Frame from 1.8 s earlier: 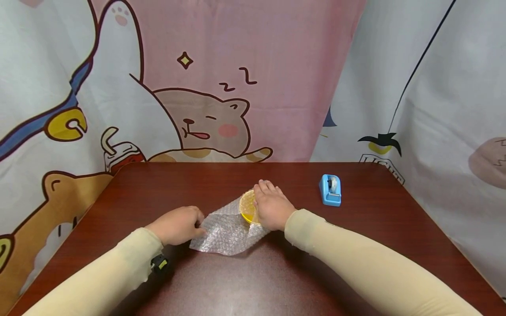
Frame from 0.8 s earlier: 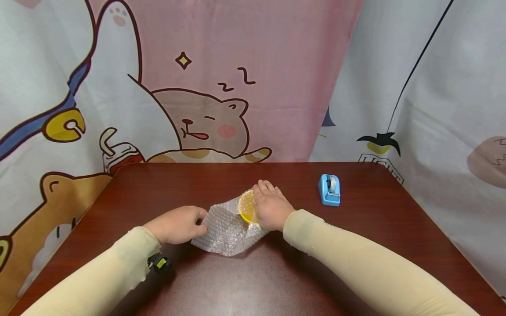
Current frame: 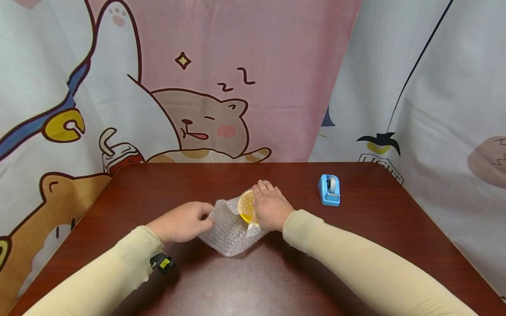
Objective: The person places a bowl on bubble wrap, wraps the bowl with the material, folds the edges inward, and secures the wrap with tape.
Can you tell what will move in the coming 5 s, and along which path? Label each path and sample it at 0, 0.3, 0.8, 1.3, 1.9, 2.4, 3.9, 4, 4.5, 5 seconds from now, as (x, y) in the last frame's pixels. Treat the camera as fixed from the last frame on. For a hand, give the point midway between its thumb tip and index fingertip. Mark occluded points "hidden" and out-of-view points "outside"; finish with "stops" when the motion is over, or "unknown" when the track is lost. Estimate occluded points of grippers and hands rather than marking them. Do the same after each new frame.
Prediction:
clear bubble wrap sheet: (234, 226) (235, 225) (238, 224) (241, 222) (244, 221) (246, 220) (251, 219) (251, 218) (253, 214) (255, 212)
left hand: (217, 225) (221, 221) (224, 215) (231, 210) (239, 207) (242, 203) (252, 214) (253, 214) (258, 215) (262, 209)

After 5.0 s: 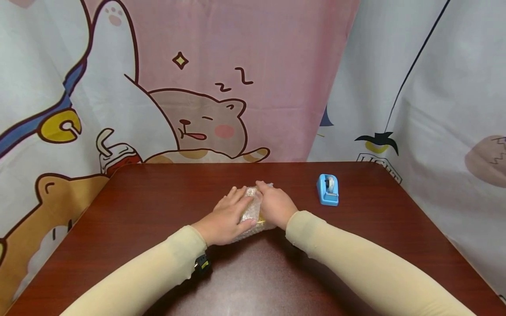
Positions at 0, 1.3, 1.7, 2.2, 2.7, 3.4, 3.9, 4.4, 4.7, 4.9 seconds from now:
left hand: (260, 209) (264, 200) (266, 200) stops
right hand: (262, 188) (268, 187) (268, 188) (269, 191) (269, 192) (273, 189) (282, 189) (283, 196) (281, 198) (280, 199)

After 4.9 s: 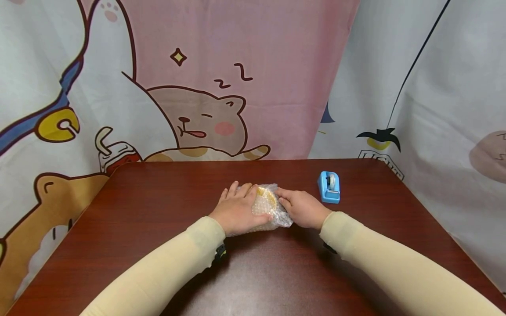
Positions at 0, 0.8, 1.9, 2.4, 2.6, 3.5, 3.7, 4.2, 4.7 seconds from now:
right hand: (281, 197) (276, 201) (307, 181) (340, 177) (342, 180) (340, 189) stops

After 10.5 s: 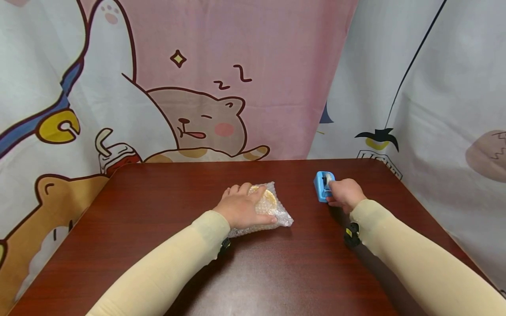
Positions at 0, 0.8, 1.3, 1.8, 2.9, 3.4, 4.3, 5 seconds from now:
right hand: (339, 187) (337, 188) (337, 189) (336, 191) (333, 198) (334, 200) stops

